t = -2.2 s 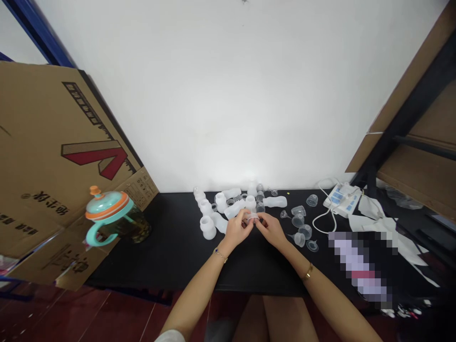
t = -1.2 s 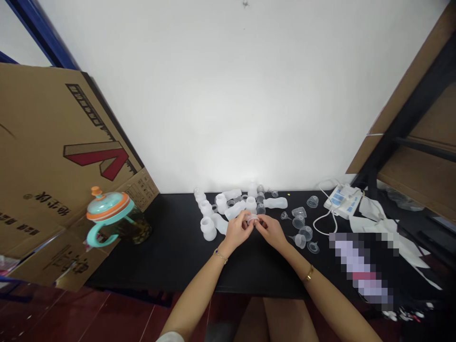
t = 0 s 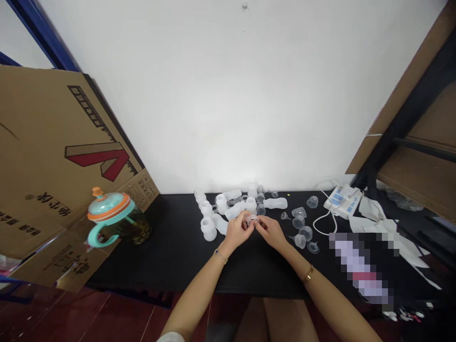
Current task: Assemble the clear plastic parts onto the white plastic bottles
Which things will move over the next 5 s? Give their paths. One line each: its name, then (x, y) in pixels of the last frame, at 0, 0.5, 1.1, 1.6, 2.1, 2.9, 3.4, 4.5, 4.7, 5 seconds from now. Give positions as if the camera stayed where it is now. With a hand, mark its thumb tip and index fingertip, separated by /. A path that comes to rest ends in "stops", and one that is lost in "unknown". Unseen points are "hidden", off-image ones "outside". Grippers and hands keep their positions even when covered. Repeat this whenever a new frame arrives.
left hand: (253, 222)/(251, 217) (253, 222)/(251, 217) (252, 221)/(252, 215) (251, 220)/(249, 214) (252, 222)/(250, 216) (252, 223)/(250, 217) (252, 223)/(251, 218) (249, 219)/(247, 216) (246, 217)/(247, 213) (245, 216)/(245, 210)
right hand: (256, 221)/(253, 223) (256, 221)/(254, 224) (256, 221)/(254, 218) (383, 259)/(380, 252) (423, 285)/(415, 279) (427, 293)/(418, 288) (412, 275)/(406, 267) (284, 235)/(283, 224) (251, 220)/(248, 210) (250, 217)/(245, 208)

